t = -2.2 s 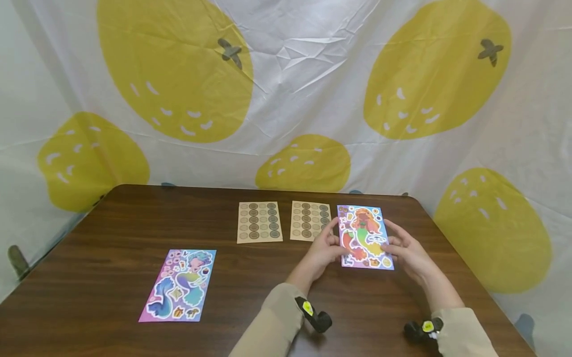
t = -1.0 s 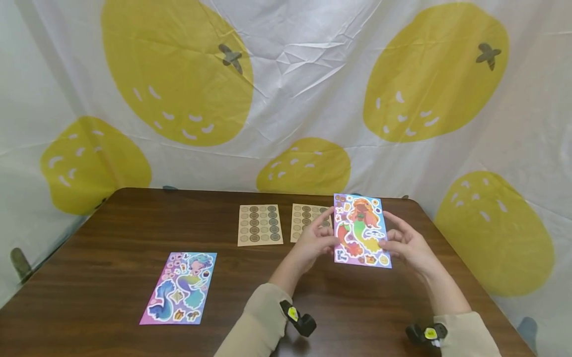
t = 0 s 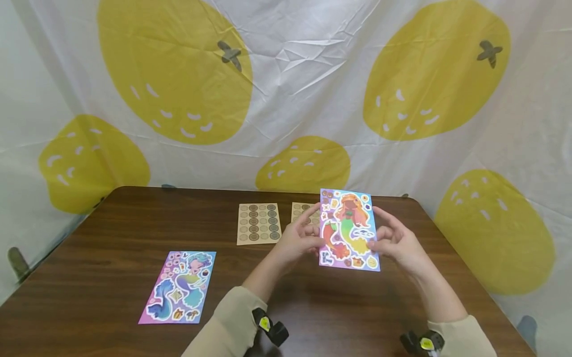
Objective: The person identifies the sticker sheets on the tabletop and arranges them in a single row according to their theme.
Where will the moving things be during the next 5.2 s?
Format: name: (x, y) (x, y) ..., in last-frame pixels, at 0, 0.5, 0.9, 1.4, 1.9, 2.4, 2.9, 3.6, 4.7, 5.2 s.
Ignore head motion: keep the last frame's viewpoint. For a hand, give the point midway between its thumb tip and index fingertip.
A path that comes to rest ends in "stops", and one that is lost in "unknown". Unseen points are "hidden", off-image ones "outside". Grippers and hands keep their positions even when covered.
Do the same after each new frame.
orange-haired mermaid sticker sheet: (348, 229) (339, 232) (330, 236) (317, 243) (304, 251) (290, 260) (273, 265) (257, 270) (250, 278) (246, 280)
left hand: (324, 220) (316, 223) (307, 226) (296, 233) (284, 240) (271, 246) (256, 250) (241, 255) (235, 261) (233, 264)
right hand: (369, 223) (360, 226) (353, 229) (340, 235) (328, 241) (314, 250) (298, 252) (283, 254) (273, 263) (269, 266)

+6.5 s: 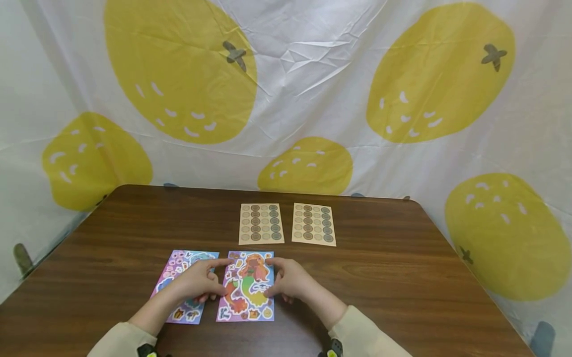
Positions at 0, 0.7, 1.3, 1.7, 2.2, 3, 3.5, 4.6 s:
left hand: (238, 270) (237, 269) (236, 267) (236, 265) (239, 259) (237, 238) (242, 225) (246, 217)
right hand: (269, 272) (270, 271) (270, 269) (272, 265) (274, 259) (282, 242) (286, 232) (285, 223)

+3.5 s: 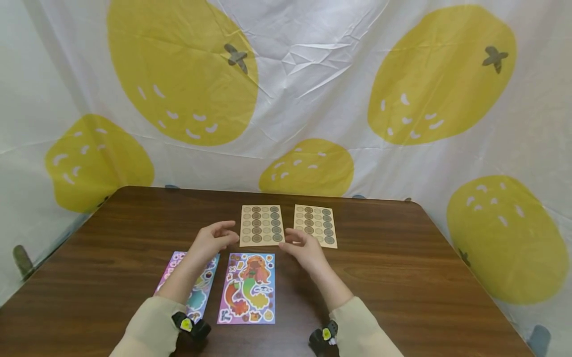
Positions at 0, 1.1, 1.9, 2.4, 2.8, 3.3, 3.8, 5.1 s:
left hand: (243, 227) (247, 219) (250, 220) (250, 220) (250, 219) (250, 220) (254, 222) (258, 223)

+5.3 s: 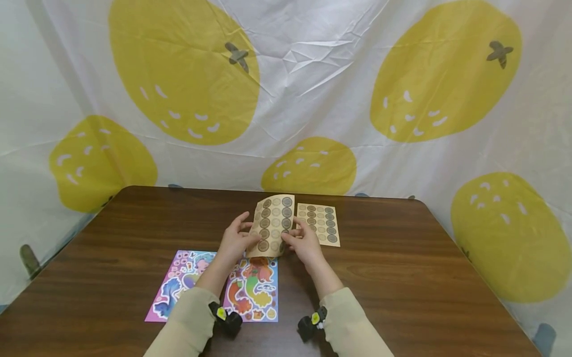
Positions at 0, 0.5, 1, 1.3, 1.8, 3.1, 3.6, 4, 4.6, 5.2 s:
tan sheet of round stickers: (272, 225) (269, 225) (269, 225) (272, 227) (279, 230) (300, 245) (310, 253) (319, 259) (328, 264) (332, 272)
left hand: (260, 221) (258, 217) (258, 216) (260, 216) (264, 219) (281, 231) (291, 237) (298, 243) (306, 249) (311, 255)
right hand: (290, 222) (293, 219) (294, 219) (297, 220) (303, 223) (323, 235) (333, 240) (341, 245) (349, 248) (351, 254)

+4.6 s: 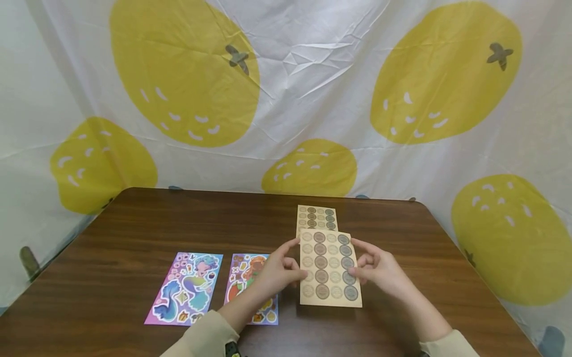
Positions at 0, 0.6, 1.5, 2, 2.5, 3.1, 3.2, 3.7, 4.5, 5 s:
tan sheet of round stickers: (328, 267) (332, 274) (335, 283) stops
left hand: (307, 251) (311, 257) (314, 264) (315, 268) (316, 271) (316, 272) (316, 272) (317, 272) (318, 270) (321, 268)
right hand: (349, 251) (351, 256) (351, 263) (351, 267) (350, 269) (350, 269) (350, 269) (349, 270) (348, 269) (348, 265)

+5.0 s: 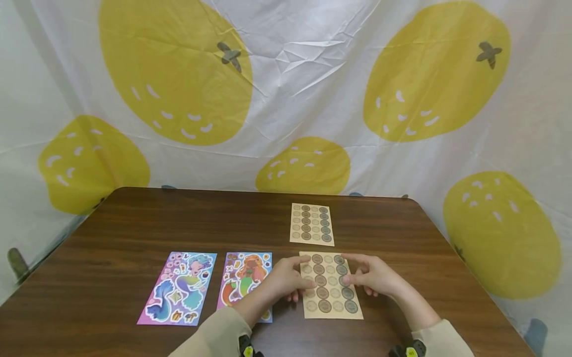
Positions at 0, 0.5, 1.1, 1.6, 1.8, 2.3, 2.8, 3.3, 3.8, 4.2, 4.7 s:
left hand: (315, 265) (312, 256) (302, 237) (299, 230) (299, 228) (299, 222) (298, 220) (294, 220) stops
right hand: (342, 262) (343, 253) (346, 237) (347, 228) (344, 225) (340, 220) stops

